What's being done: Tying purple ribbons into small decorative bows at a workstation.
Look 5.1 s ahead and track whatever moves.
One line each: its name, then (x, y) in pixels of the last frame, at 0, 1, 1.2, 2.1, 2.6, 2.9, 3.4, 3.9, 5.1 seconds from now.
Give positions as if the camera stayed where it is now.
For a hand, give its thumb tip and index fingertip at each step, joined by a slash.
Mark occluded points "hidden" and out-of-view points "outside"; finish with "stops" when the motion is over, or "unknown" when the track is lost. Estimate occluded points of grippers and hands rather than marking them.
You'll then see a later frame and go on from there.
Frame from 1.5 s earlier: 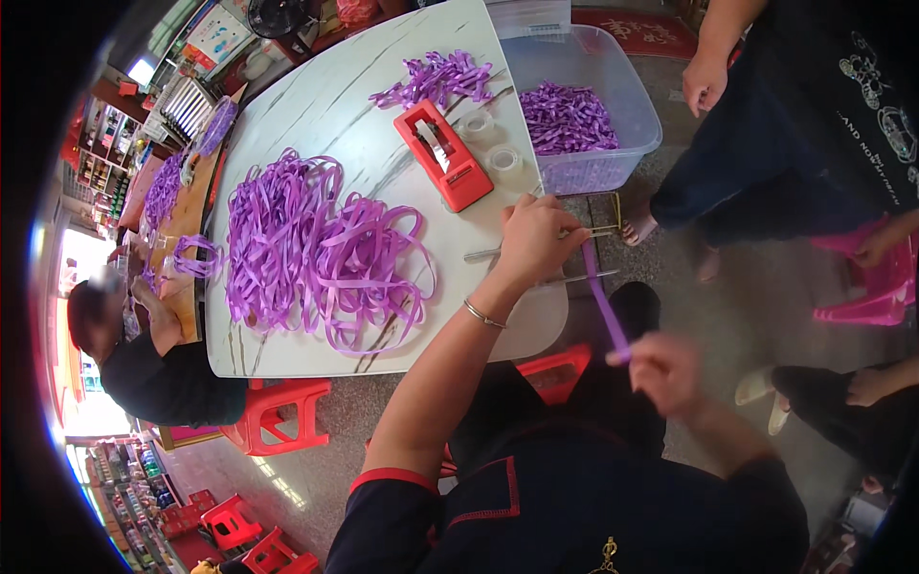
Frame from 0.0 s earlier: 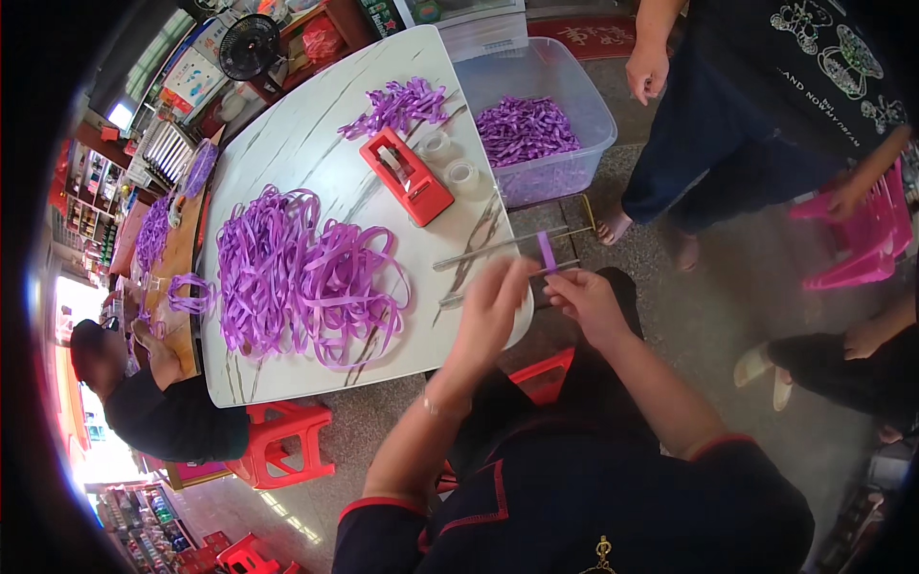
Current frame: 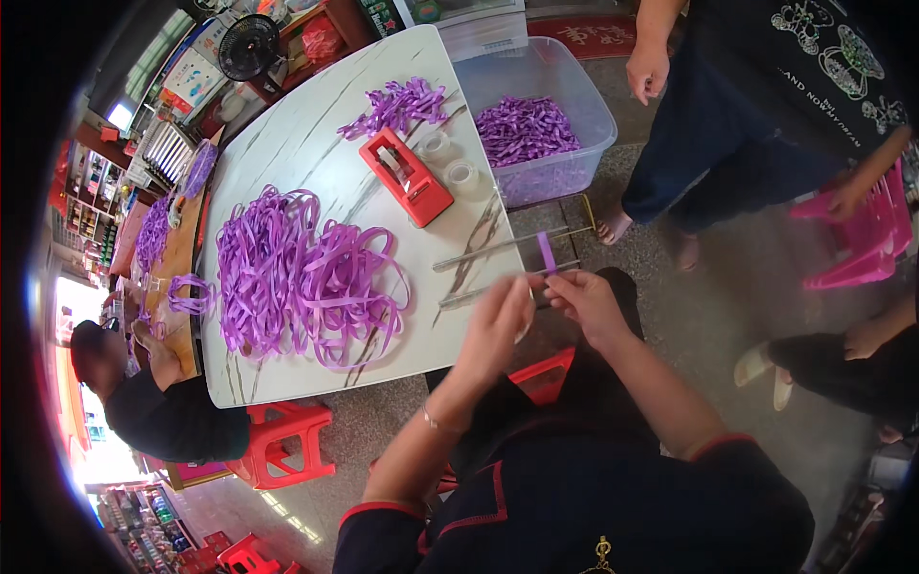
left hand: (524, 274)/(539, 274) (523, 289)/(551, 280) (522, 292)/(550, 277) (532, 308)/(555, 274) stops
right hand: (552, 279)/(551, 283) (554, 278)/(556, 291) (557, 271)/(561, 287) (412, 209)/(421, 216) (478, 197)/(487, 195) (533, 236)/(553, 237) (549, 254)/(563, 246) (548, 259)/(573, 241) (536, 255)/(529, 262)

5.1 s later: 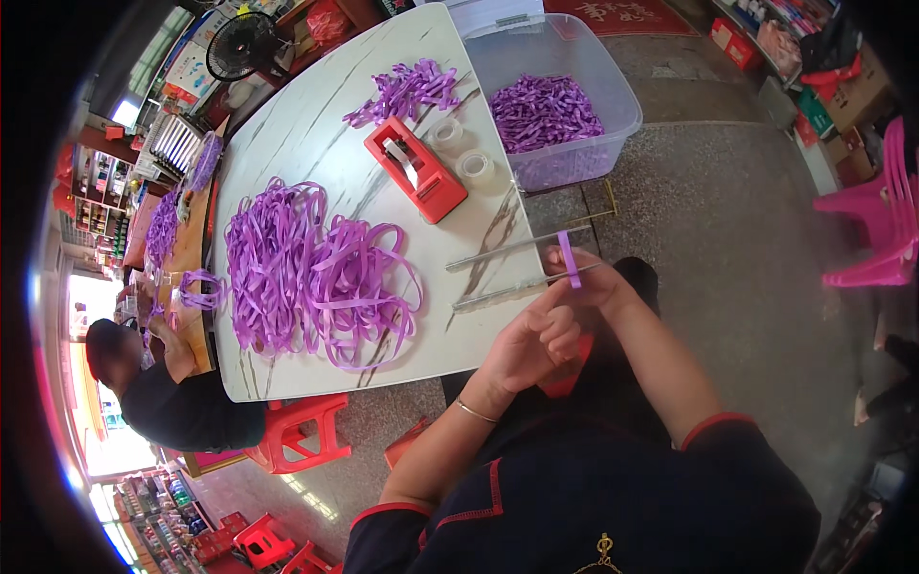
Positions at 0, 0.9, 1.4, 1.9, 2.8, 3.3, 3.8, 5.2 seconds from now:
purple ribbon: (569, 260) (570, 258) (573, 258) (570, 259) (569, 260) (571, 258) (597, 251) hidden
left hand: (549, 316)/(576, 276) (550, 316)/(579, 279) (550, 317)/(576, 279) (548, 317)/(579, 276) (550, 320)/(578, 279) (559, 325)/(585, 292) (511, 325)/(516, 305) (384, 312)/(373, 316)
right hand: (559, 250)/(551, 257) (589, 221)/(580, 249) (575, 250)/(570, 253) (562, 256)/(549, 265) (578, 251)/(574, 256) (566, 241)/(550, 245) (592, 228)/(583, 239) (239, 88)/(252, 111)

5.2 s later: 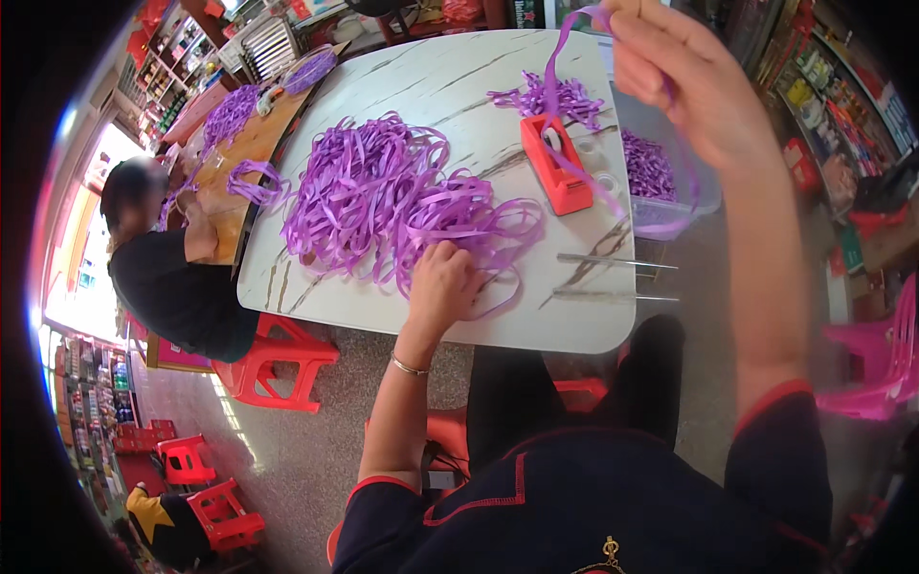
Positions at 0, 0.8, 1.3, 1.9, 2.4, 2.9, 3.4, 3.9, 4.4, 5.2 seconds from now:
purple ribbon: (603, 129) (695, 302) (718, 349) (712, 341) (727, 327) (700, 307) (670, 336) (697, 335) (664, 358) (663, 348)
left hand: (480, 272)/(469, 272) (565, 258)/(543, 295) (716, 368)/(716, 327) (679, 356)/(689, 332) (726, 332)/(717, 339) (718, 284)/(721, 299) (632, 291)/(620, 324) (606, 326)/(605, 334) (644, 359)/(648, 351) (648, 326)/(644, 326)
right hand: (612, 29)/(596, 47) (785, 335)/(765, 337) (733, 355)/(731, 342) (742, 337)/(752, 328) (740, 323)/(753, 301) (678, 359)/(667, 352) (722, 352)/(725, 337) (748, 345)/(764, 323) (681, 358)/(666, 378) (681, 351)/(676, 362)

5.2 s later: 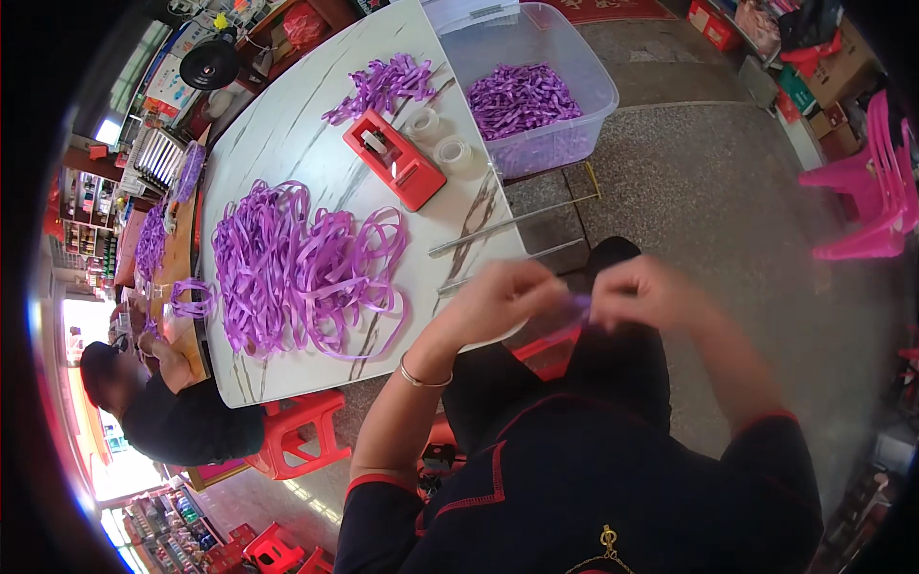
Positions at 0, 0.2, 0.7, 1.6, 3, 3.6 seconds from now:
purple ribbon: (579, 306) (595, 257) (548, 221) (572, 293) (587, 328) (525, 157)
left hand: (550, 289)/(549, 289) (517, 221)/(514, 209) (528, 198)/(528, 194) (544, 206)/(532, 200) (541, 197)/(527, 196) (531, 210)/(524, 209)
right hand: (600, 303)/(603, 314) (613, 230)/(609, 240) (563, 228)/(554, 233) (599, 390)/(600, 385) (626, 463)/(616, 446) (484, 41)/(467, 62)

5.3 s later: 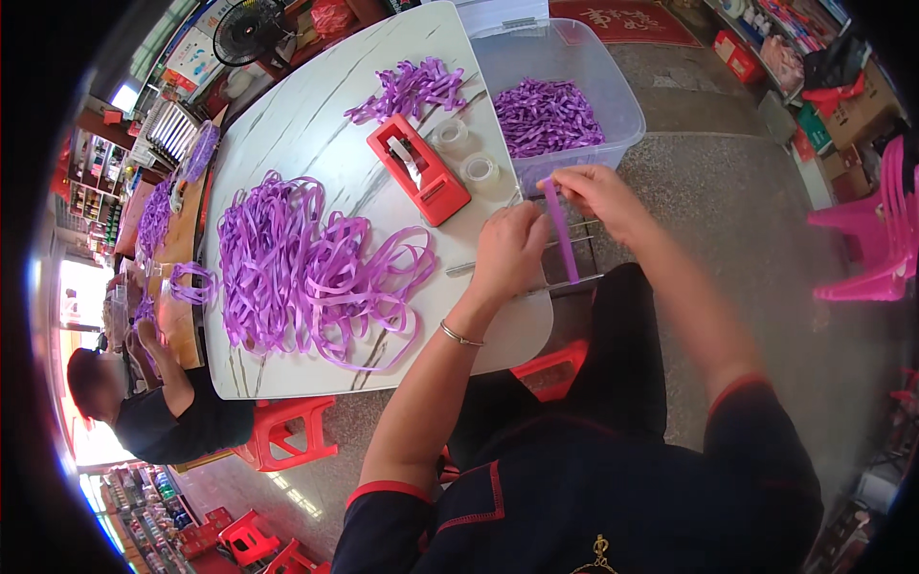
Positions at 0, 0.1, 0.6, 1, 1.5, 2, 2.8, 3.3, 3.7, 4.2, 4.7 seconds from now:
purple ribbon: (561, 234) (560, 236) (566, 266) (566, 263) (567, 262) stops
left hand: (547, 225)/(537, 223) (548, 227)/(537, 224) (561, 243)/(552, 237) (556, 243)/(550, 239) (546, 318)/(569, 313) (547, 302)/(577, 287) (562, 322)/(580, 287) stops
right hand: (557, 174)/(542, 188) (553, 186)/(544, 201) (573, 285)/(567, 286) (571, 286)/(566, 286) (575, 287)/(571, 295) (584, 259)/(580, 279) (421, 191)/(428, 193) (493, 195)/(503, 189) (566, 254)/(583, 255) (574, 260)/(587, 253) (578, 266)/(602, 240)

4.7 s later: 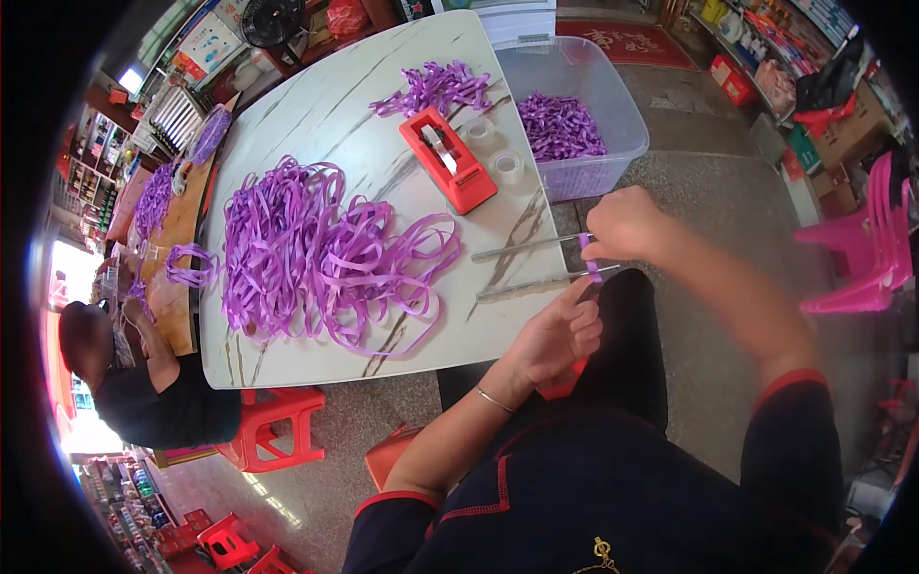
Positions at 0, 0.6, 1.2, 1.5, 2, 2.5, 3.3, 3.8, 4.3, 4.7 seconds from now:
right hand: (593, 260)/(614, 238) (584, 267)/(568, 262) (582, 255)/(575, 259) (590, 246)/(586, 253) (610, 234)/(599, 259) (580, 256)/(574, 265) (614, 232)/(606, 255) (592, 253)/(604, 256) (588, 256)/(580, 257) (571, 260)/(559, 266)

